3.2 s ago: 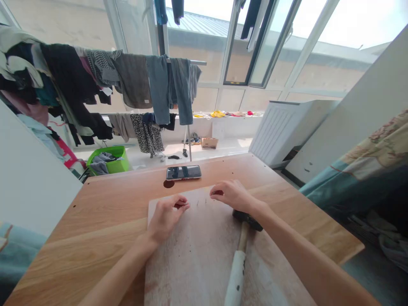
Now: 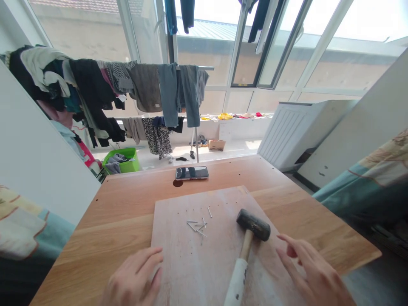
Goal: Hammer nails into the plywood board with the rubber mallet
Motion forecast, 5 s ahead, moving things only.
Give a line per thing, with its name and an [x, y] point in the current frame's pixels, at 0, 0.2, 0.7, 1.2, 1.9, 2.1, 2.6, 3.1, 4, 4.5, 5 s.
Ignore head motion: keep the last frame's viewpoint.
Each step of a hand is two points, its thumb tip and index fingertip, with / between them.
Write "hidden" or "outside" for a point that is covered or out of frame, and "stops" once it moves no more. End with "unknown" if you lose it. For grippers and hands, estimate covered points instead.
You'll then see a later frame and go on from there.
rubber mallet: [246, 247] [246, 247] [276, 239] [274, 238] [274, 239] [273, 238] [270, 230] [263, 215] [260, 217] [261, 218] [266, 222]
metal nail: [210, 212] [210, 212] [225, 203] [237, 197] stops
left hand: [164, 260]/[173, 255] [195, 223]/[204, 227] [211, 210]/[214, 215] [234, 200]/[241, 200] [233, 200]/[239, 201] [233, 200]/[239, 202] [234, 200]/[240, 195] [237, 200]/[241, 191] [236, 200]/[241, 193] [238, 200]/[240, 191] [198, 220]/[203, 223]
right hand: [279, 252]/[272, 239] [241, 258]/[235, 252] [275, 254]/[272, 229] [272, 248]/[266, 220] [271, 247]/[265, 221] [271, 246]/[264, 222] [264, 231]/[259, 226] [254, 212]/[249, 210] [253, 214]/[248, 208] [254, 215]/[249, 207] [261, 221]/[256, 213]

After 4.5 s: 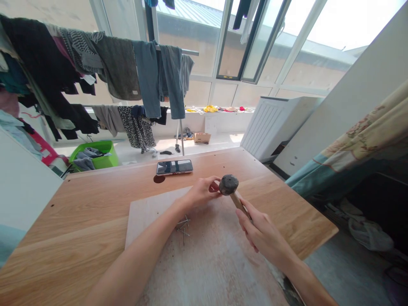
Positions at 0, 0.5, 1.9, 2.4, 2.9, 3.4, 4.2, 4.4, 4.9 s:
rubber mallet: [244, 212] [248, 215] [253, 227] [239, 211] [235, 213] [235, 215] [248, 226] [245, 226] [238, 221]
left hand: [222, 194]/[224, 185] [180, 220]/[186, 222] [210, 196]/[216, 194] [211, 196]/[214, 191] [210, 196]/[215, 190] [203, 203]/[206, 197] [193, 211]/[195, 213] [200, 200]/[204, 195] [202, 196]/[204, 197]
right hand: [237, 209]/[232, 201] [243, 214]/[238, 206] [248, 228]/[243, 218] [232, 209]/[226, 201] [229, 212]/[223, 202] [229, 213]/[223, 205] [243, 227]/[238, 215] [240, 225]/[234, 215] [233, 221]/[227, 211]

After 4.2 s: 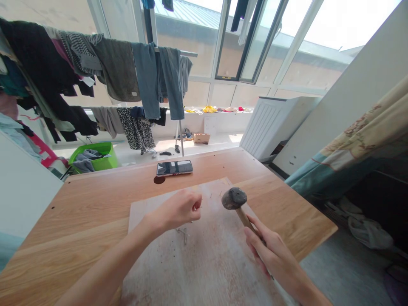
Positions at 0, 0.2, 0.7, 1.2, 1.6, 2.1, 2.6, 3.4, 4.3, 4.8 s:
rubber mallet: [249, 226] [246, 226] [239, 221] [228, 214] [224, 216] [227, 216] [233, 219] [220, 216] [216, 218] [222, 220]
metal nail: hidden [194, 199] [201, 197] [202, 196] [201, 196] [202, 200] [202, 200] hidden hidden hidden
left hand: [194, 212]/[196, 213] [200, 200]/[205, 196] [203, 197]/[205, 198] [202, 198]/[205, 191] [202, 199]/[206, 190] [186, 224]/[187, 220] [187, 203]/[190, 208] [192, 202]/[197, 197] [194, 202]/[195, 198] [173, 220]/[173, 220]
right hand: [244, 227]/[239, 215] [241, 225]/[235, 215] [234, 220]/[228, 211] [222, 213]/[216, 206] [219, 215]/[213, 212] [221, 216]/[215, 208] [227, 218]/[222, 210] [215, 215]/[209, 206] [211, 218]/[204, 211] [217, 219]/[212, 212]

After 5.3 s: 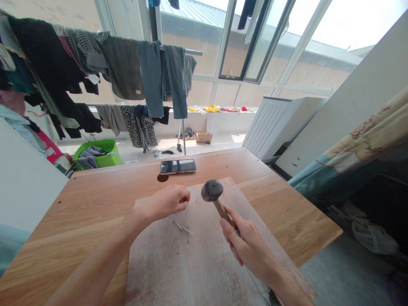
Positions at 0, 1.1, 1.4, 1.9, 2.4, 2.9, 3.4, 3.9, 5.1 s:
rubber mallet: [226, 219] [215, 218] [213, 218] [209, 220] [212, 221] [221, 219] [219, 220] [219, 220] [202, 222]
metal nail: [177, 224] [177, 224] [177, 224] [177, 224] [177, 225] [174, 209] hidden hidden [178, 204]
left hand: [185, 204]/[186, 209] [187, 205]/[190, 205] [186, 204]/[188, 203] [186, 205]/[187, 202] [169, 226]/[175, 221] [169, 210]/[169, 213] [168, 207]/[170, 211] [172, 205]/[172, 211] [176, 206]/[182, 197]
right hand: [221, 218]/[215, 210] [209, 218]/[203, 210] [207, 218]/[201, 210] [204, 221]/[199, 213] [207, 221]/[201, 214] [216, 219]/[210, 211] [214, 220]/[208, 213] [214, 220]/[208, 212] [196, 223]/[190, 220]

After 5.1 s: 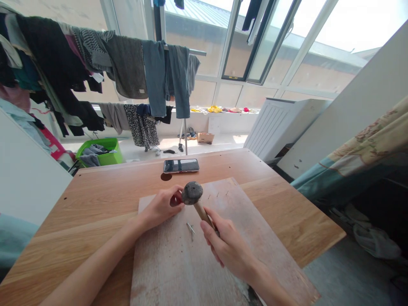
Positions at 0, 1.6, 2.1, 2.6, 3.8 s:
rubber mallet: [207, 221] [216, 216] [214, 217] [207, 219] [199, 220]
metal nail: [190, 227] [175, 205] stops
left hand: [180, 205]/[186, 196] [174, 203]/[173, 210] [175, 205]/[174, 211] [176, 207]/[179, 202] [175, 206]/[176, 206]
right hand: [201, 222]/[194, 219] [211, 216]/[205, 206] [209, 217]/[203, 207] [201, 220]/[194, 211] [193, 222]/[187, 214]

